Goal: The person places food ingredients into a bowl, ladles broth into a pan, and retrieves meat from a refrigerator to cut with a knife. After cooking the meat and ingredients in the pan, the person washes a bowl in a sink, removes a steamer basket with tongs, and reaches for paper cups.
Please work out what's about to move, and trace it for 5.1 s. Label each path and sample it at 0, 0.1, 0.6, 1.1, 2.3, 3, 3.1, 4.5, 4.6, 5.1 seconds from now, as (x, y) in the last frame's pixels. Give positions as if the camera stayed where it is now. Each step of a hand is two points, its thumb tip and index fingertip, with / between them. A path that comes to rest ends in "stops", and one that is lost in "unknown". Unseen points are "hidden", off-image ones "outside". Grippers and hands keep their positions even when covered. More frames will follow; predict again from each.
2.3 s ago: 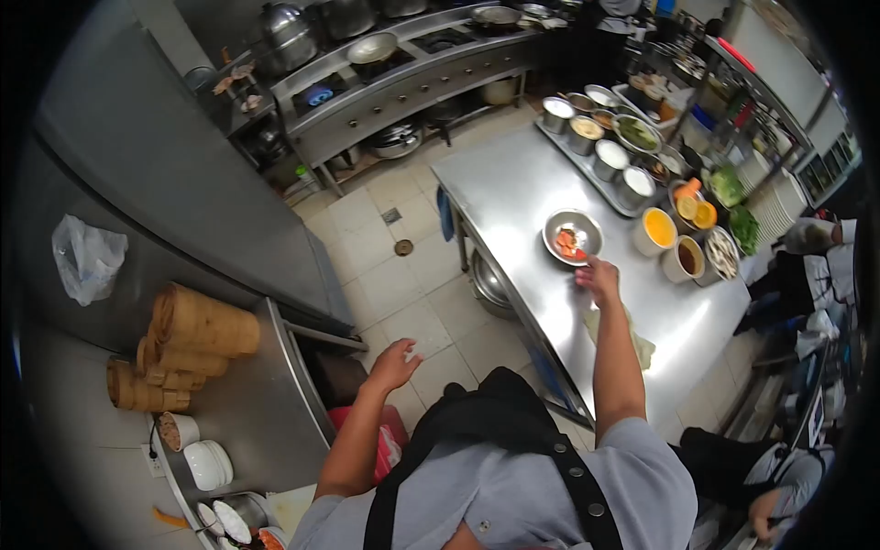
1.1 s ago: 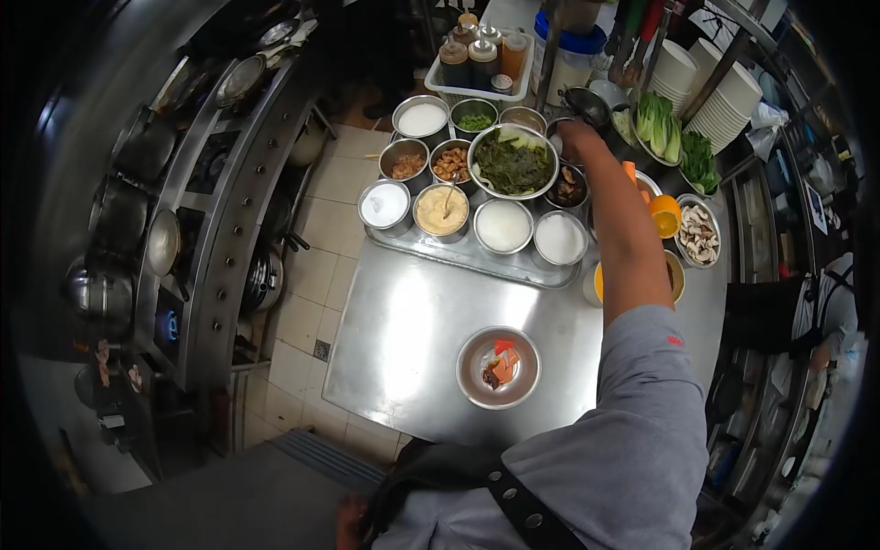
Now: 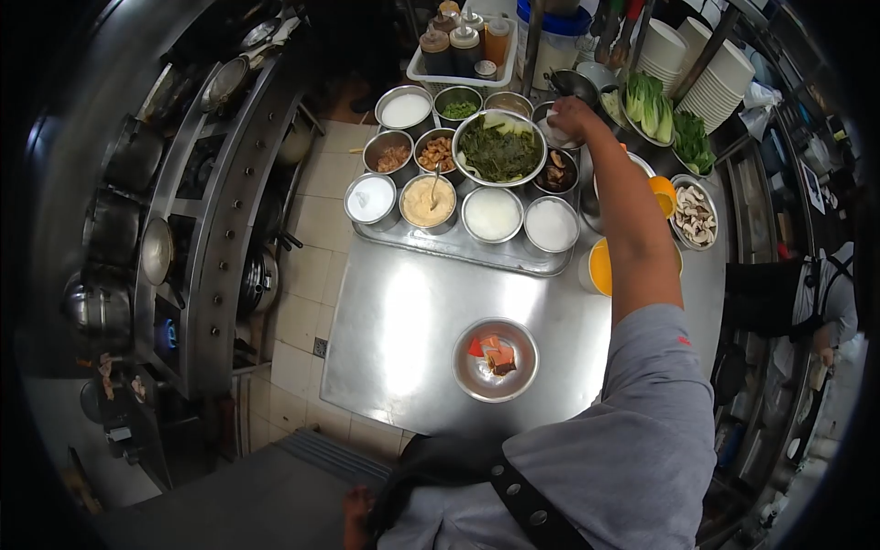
steel mixing bowl: (496, 359) (496, 359) (496, 359) (496, 359) (488, 354) (428, 336) stops
round white food slices: (554, 121) (555, 122) (562, 117) (565, 109) (424, 335) stops
steel bowl of leafy greens: (499, 147) (499, 147) (499, 147) (499, 147) (499, 147) (499, 147) (499, 147) (387, 137) stops
left hand: (364, 488)/(367, 488) (366, 489)/(368, 490) (361, 482)/(366, 485) (363, 479)/(367, 481) (312, 442)/(313, 445) (273, 389)/(275, 387) (284, 395)/(285, 395) (304, 411)/(306, 413) stops
right hand: (550, 122)/(555, 113) (548, 117)/(555, 116) (560, 99)/(556, 104) (566, 92)/(564, 90) (505, 380)/(525, 366) (601, 401)/(626, 404) (610, 389)/(622, 388) (421, 128)/(428, 134) (448, 122)/(457, 125) (490, 166)/(492, 163)

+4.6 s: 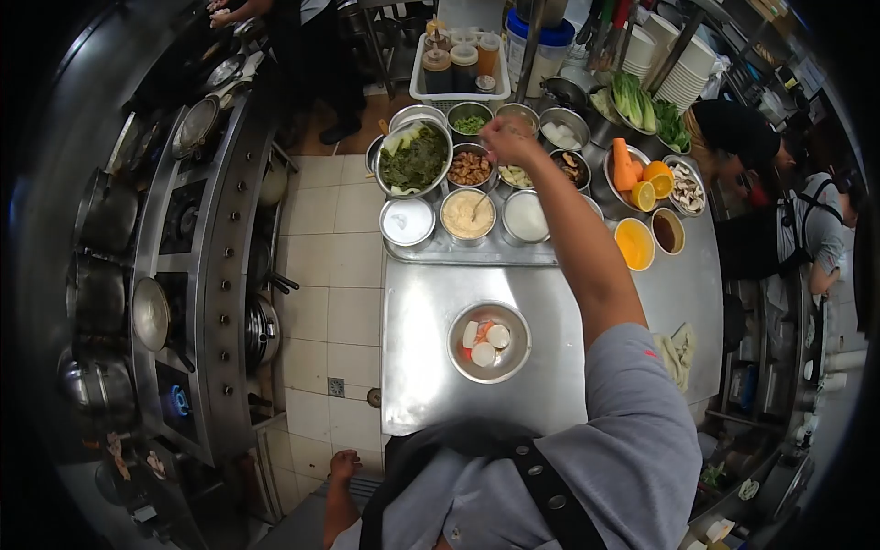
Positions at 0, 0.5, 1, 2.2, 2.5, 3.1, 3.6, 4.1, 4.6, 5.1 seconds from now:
pale green chopped vegetable pieces: hidden hidden hidden (510, 307) (498, 357) stops
right hand: (479, 136)/(484, 138) (511, 174)/(510, 171) (507, 170)/(510, 170) (519, 319)/(515, 310) (536, 252)/(533, 243) (519, 120)/(520, 116) (517, 123)/(515, 122) (525, 118)/(525, 115) (528, 115)/(525, 111) (530, 113)/(523, 105)

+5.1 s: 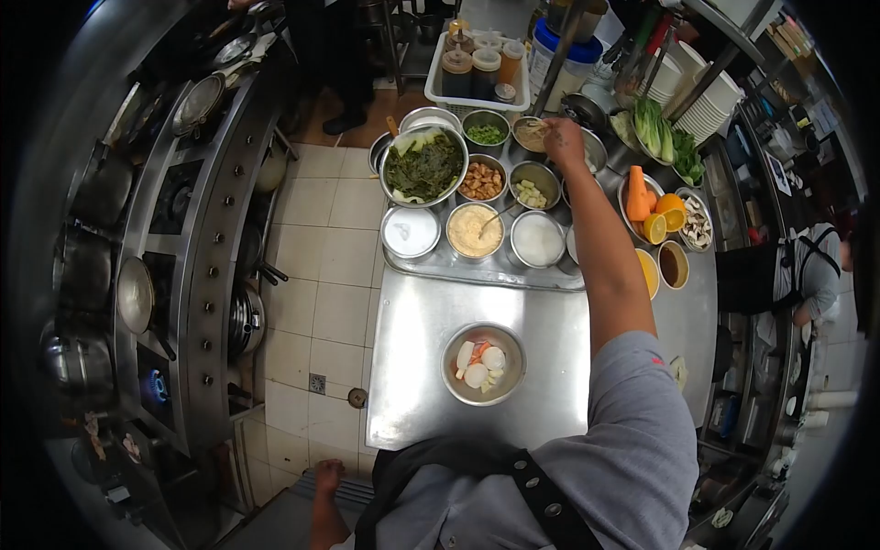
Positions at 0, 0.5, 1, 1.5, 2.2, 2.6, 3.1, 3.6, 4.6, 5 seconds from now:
steel bowl of leafy greens: (424, 164) (424, 164) (424, 164) (424, 164) (444, 144) (485, 119) (450, 129) (450, 129) hidden hidden
thin beige ginger slices: (539, 129) (551, 110) (497, 334) (480, 357) (480, 357) (480, 357) hidden hidden hidden hidden
large steel ladle: hidden hidden hidden hidden hidden hidden hidden (40, 312) (49, 246) (35, 245)
left hand: (338, 461)/(340, 464) (337, 459)/(339, 462) (341, 452)/(341, 453) (345, 475)/(350, 479) (392, 525)/(393, 525) (360, 513)/(354, 508) (297, 491)/(298, 492) (212, 445)/(215, 444) (157, 327)/(161, 327) (146, 321)/(147, 325)
right hand: (550, 130)/(544, 120) (565, 110)/(559, 107) (516, 350)/(510, 335) (512, 350)/(508, 335) (482, 140)/(486, 145) (513, 126)/(513, 131) (343, 289)/(355, 279) (185, 367)/(179, 347) (58, 273)/(56, 260) (51, 240)/(55, 243)

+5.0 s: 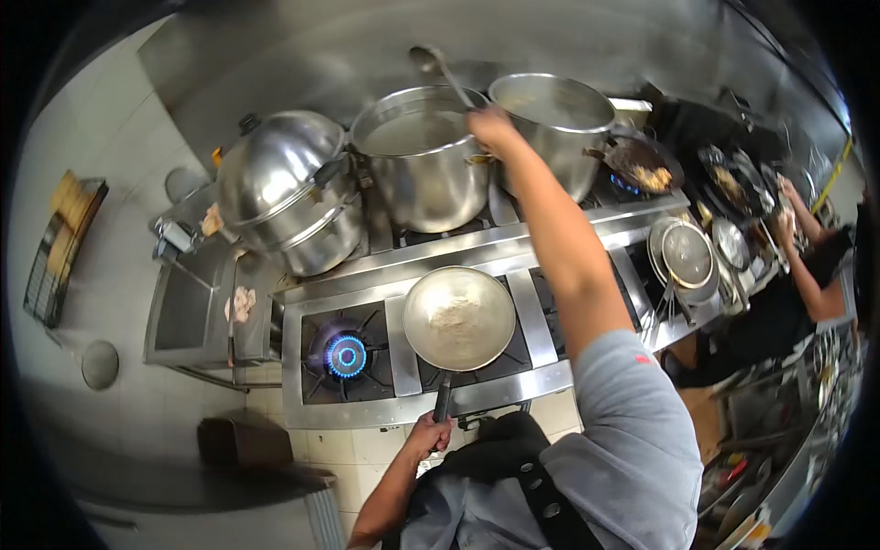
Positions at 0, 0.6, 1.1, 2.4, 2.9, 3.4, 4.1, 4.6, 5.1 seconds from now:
silver pan with black handle: (459, 319) (409, 267) (407, 244) (333, 337) (326, 358) (330, 348) stops
large steel ladle: (451, 80) (440, 144) (447, 129) (365, 407) (357, 368) (339, 295) (420, 106) (430, 117) (430, 117)
left hand: (454, 424)/(448, 421) (422, 400)/(417, 397) (415, 377)/(410, 376) (367, 451)/(362, 448) (362, 447)/(357, 443) (357, 435)/(357, 432) (386, 485)/(380, 468) (424, 480)/(420, 472) (530, 427)/(525, 426)
right hand: (471, 114)/(471, 127) (464, 167)/(471, 175) (457, 108)/(441, 125) (413, 461)/(404, 444) (431, 444)/(420, 416) (393, 405)/(375, 380) (425, 148)/(426, 138) (651, 289)/(669, 287) (687, 299)/(681, 304)

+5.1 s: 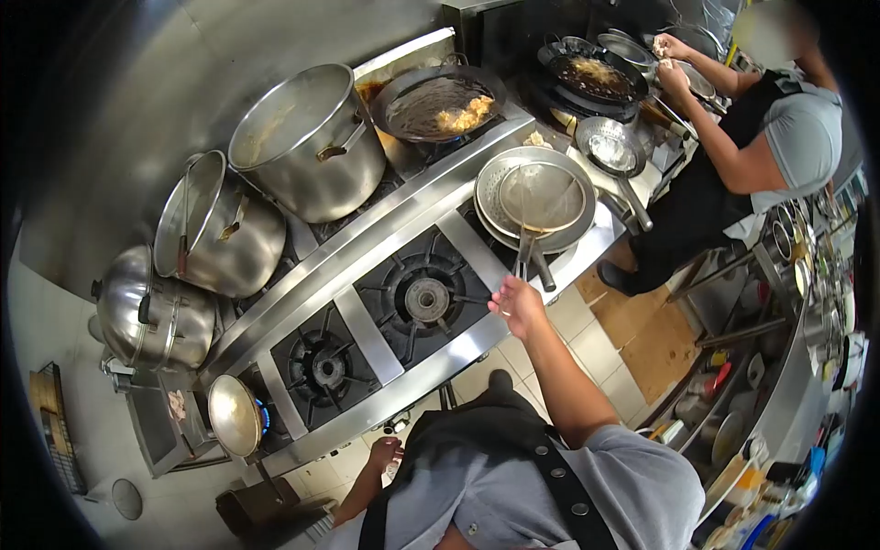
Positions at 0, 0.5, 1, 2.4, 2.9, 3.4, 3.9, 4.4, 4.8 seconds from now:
wire mesh strainer: (540, 197) (491, 47) (476, 91) (456, 96) (486, 92) (541, 195) stops
golden fried meat pieces: (465, 114) (465, 114) (465, 114) (440, 97) (467, 91) (524, 200) stops
left hand: (400, 442)/(399, 441) (411, 450)/(407, 447) (425, 484)/(420, 483) (415, 483)/(415, 480) (417, 488)/(415, 486) (390, 499)/(392, 497) (404, 492)/(402, 489) (431, 500)/(426, 500) (425, 500)/(418, 500)
right hand: (511, 274)/(503, 282) (548, 141)/(550, 144) (526, 116)/(527, 122) (482, 129)/(482, 127) (520, 160)/(517, 155) (566, 293)/(561, 285) (570, 299)/(565, 300) (551, 300)/(551, 294) (553, 297)/(550, 293)

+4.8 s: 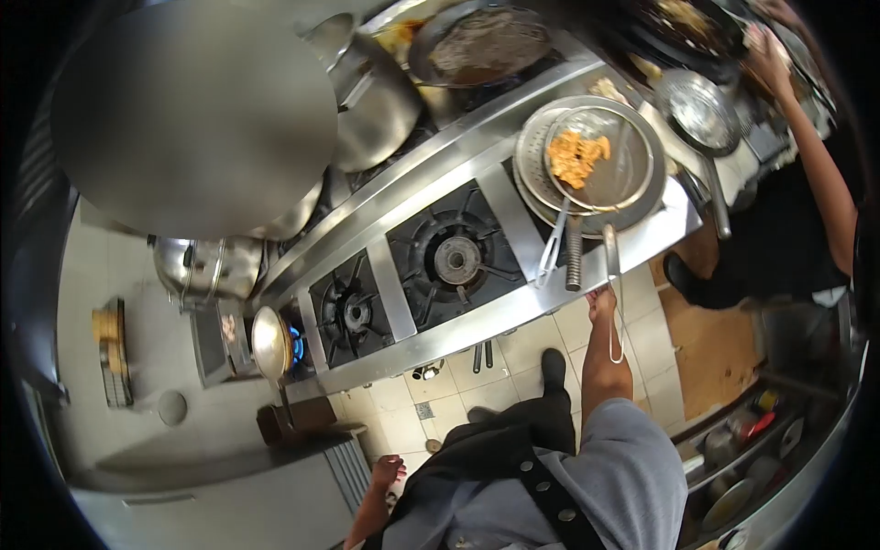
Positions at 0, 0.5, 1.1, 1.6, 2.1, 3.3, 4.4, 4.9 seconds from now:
wok ladle with wooden handle: hidden hidden (208, 362) (208, 362) (209, 345) (174, 226) hidden hidden
grey refrigerator door: (227, 506) (227, 506) (227, 506) (227, 506) (227, 506) (176, 501) outside outside
left hand: (403, 461)/(400, 458) (397, 481)/(399, 482) (332, 517)/(333, 514) (329, 540)/(332, 538) (303, 506)/(306, 505) (248, 467)/(247, 468) (281, 505)/(288, 514) (319, 541)/outside
right hand: (603, 282)/(602, 276) (442, 412)/(452, 405) (194, 503)/(191, 486) (198, 438)/(198, 426) (226, 369)/(228, 360) (186, 254)/(188, 240) (137, 304)/(132, 286) (132, 500)/(124, 492)

